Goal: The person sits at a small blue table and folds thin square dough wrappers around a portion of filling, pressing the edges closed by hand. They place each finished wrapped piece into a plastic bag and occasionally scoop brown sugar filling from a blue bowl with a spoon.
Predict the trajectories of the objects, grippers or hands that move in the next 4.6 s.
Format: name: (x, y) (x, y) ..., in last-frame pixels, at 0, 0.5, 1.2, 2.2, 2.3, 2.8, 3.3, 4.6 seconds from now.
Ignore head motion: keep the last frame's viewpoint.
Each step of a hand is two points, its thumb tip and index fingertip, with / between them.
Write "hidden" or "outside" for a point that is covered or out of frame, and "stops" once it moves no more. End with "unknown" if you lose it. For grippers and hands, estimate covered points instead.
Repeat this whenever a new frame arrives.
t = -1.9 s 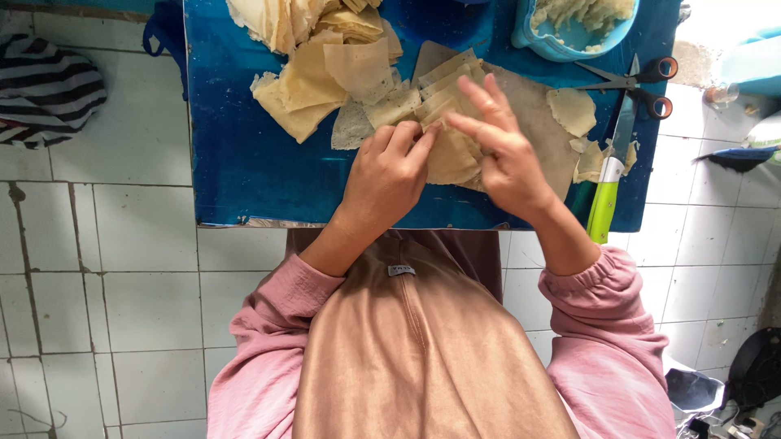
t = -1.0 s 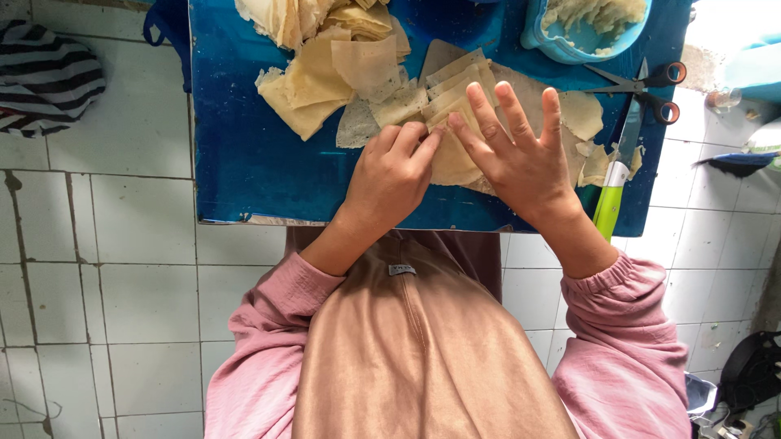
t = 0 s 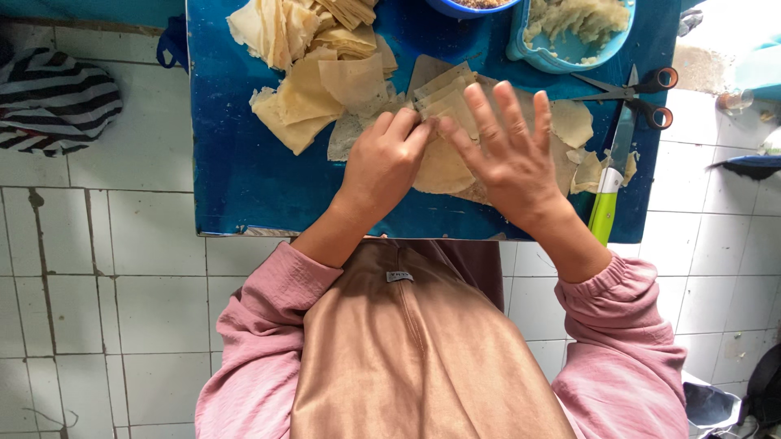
left hand: (419, 139)/(432, 120) (417, 142)/(432, 117) (420, 138)/(428, 120) (418, 141)/(432, 119) (418, 138)/(432, 112) (421, 129)/(432, 106) (422, 128)/(433, 105) (444, 79)/(439, 72)
right hand: (476, 143)/(449, 119) (493, 128)/(476, 104) (556, 78)/(568, 47) (574, 71)/(579, 36) (588, 66)/(593, 26) (491, 129)/(446, 108) (507, 113)/(463, 98) (496, 85)/(490, 65)

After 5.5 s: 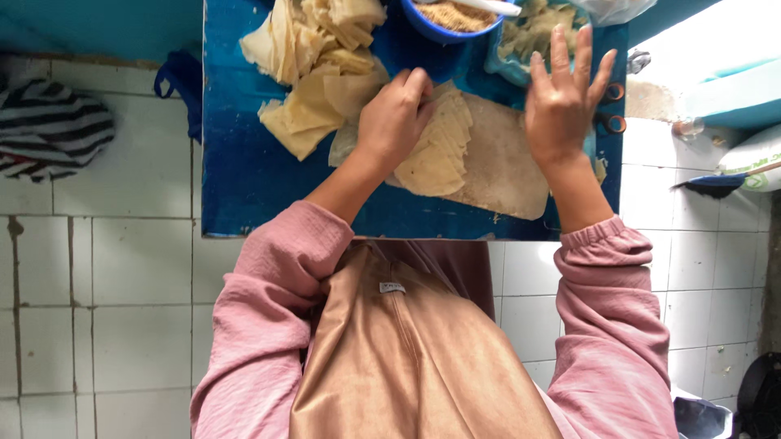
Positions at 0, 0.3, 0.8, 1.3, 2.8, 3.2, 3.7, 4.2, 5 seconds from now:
white plastic spoon: (473, 4) (473, 4) (473, 4) (473, 4) hidden outside outside outside (536, 173)
thin dough wrapper: (431, 171) (431, 171) (431, 171) (429, 168) (482, 176) (482, 176) (482, 176) (482, 176) (483, 185)
left hand: (432, 105)/(425, 92) (431, 106)/(423, 93) (428, 98)/(427, 91) (408, 131)/(403, 129) (404, 140)/(403, 137) (447, 167)/(441, 164) (449, 178)/(441, 171) (455, 176)/(455, 174) (449, 179)/(452, 167)
right hand: (536, 88)/(535, 65) (544, 91)/(543, 90) (533, 116)/(536, 107) (457, 166)/(445, 147) (503, 192)/(506, 153) (502, 1)/(507, 1) outside outside (574, 169)/(556, 162)

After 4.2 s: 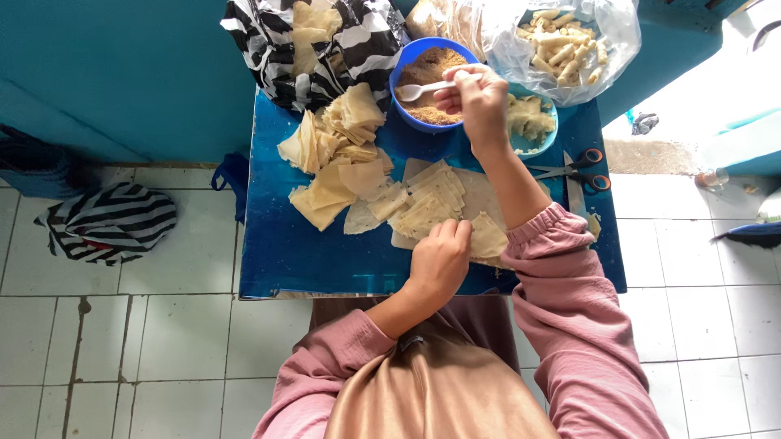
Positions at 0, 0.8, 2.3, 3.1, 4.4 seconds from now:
white plastic spoon: (433, 87) (532, 232) (441, 116) stops
left hand: (464, 239)/(463, 237) (458, 242)/(459, 231) (476, 254)/(477, 247) (463, 262)/(470, 236) (460, 228)/(459, 227)
right hand: (461, 71)/(448, 74) (573, 226)/(555, 220) (504, 223)/(517, 227) (484, 258)/(481, 248) (479, 244)/(475, 242)

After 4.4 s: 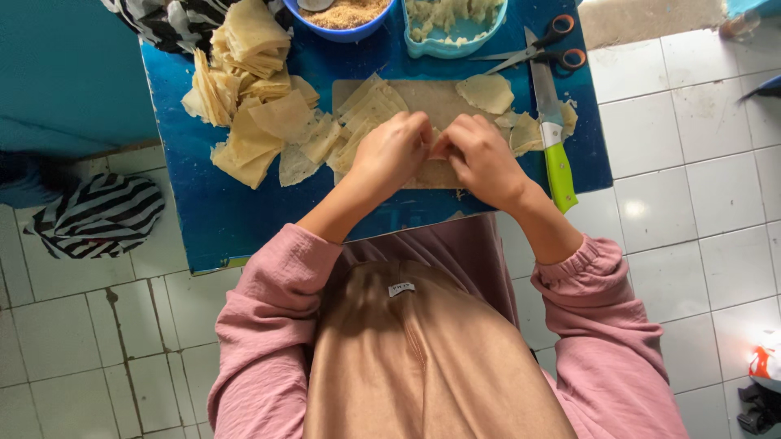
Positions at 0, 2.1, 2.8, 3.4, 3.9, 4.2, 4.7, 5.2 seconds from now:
white plastic spoon: (318, 4) (318, 4) (318, 4) (318, 4) outside outside outside outside
thin dough wrapper: (353, 150) (353, 150) (353, 150) (441, 152) (442, 149) (449, 148) (449, 151) (457, 149)
left hand: (425, 140)/(423, 139) (368, 109)/(364, 110) (367, 120)/(359, 112) (419, 150)/(413, 143) (418, 157)/(420, 148) (427, 159)/(427, 151) (434, 160)/(426, 151) (436, 160)/(440, 145)
right hand: (448, 154)/(443, 152) outside (442, 155)/(433, 146) (451, 12)/outside outside outside outside outside

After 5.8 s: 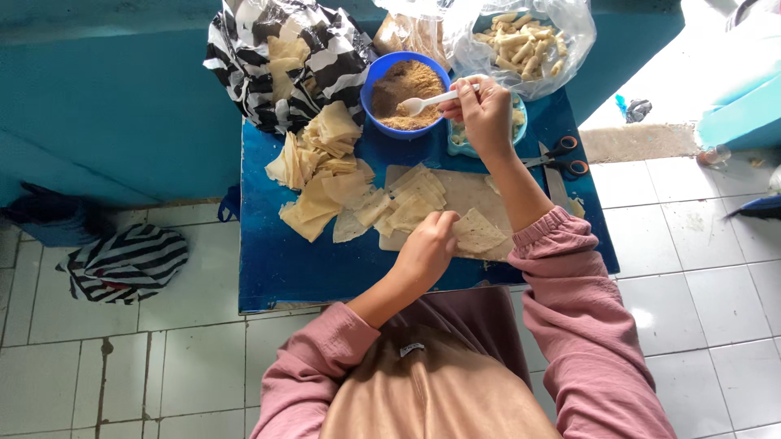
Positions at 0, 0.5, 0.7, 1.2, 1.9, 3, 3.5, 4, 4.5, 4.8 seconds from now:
white plastic spoon: (437, 99) (457, 99) (493, 146) (513, 241) (512, 242) (414, 113) stops
left hand: (453, 240)/(455, 218) (453, 234)/(451, 214) (451, 238)/(449, 216) (458, 240)/(453, 214) (457, 245)/(453, 217) (475, 247)/(474, 229) (469, 248)/(467, 245) (462, 250)/(463, 237) (461, 265)/(462, 249) (460, 246)/(457, 244)
right hand: (462, 77)/(452, 87) (498, 80)/(483, 88) (544, 134)/(527, 138) (544, 242)/(534, 237) (541, 249)/(533, 240) (474, 141)/(483, 135) (488, 237)/(493, 235) (472, 244)/(473, 238) stops

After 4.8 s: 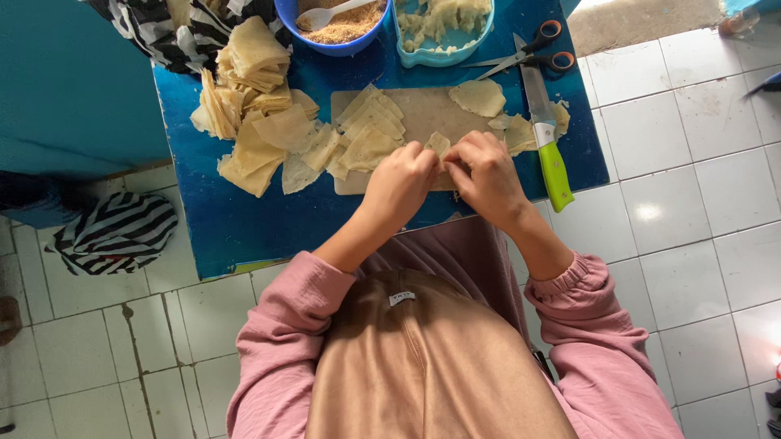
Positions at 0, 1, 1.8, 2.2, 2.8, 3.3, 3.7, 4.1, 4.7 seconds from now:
white plastic spoon: (337, 10) (337, 10) (337, 10) (337, 10) (337, 10) (337, 10) (337, 10) (337, 10) outside
thin dough wrapper: (439, 154) (433, 157) (436, 142) (443, 138) (434, 131) outside hidden hidden hidden
thin dough wrapper: (370, 149) (370, 149) (370, 149) (370, 149) (370, 149) (370, 149) (359, 140) (400, 151) (444, 147)
left hand: (435, 168)/(432, 166) (426, 161)/(428, 147) (425, 160)/(429, 148) (422, 152)/(429, 138) (384, 123)/(388, 92) (356, 113)/(353, 110) (370, 133)/(362, 128) (364, 132)/(358, 131) (425, 159)/(418, 152)
right hand: (448, 165)/(451, 161) (444, 170)/(444, 163) (442, 156)/(440, 147) (445, 144)/(443, 137) (442, 137)/(440, 122) outside (429, 174)/(418, 160) (447, 167)/(446, 163) outside

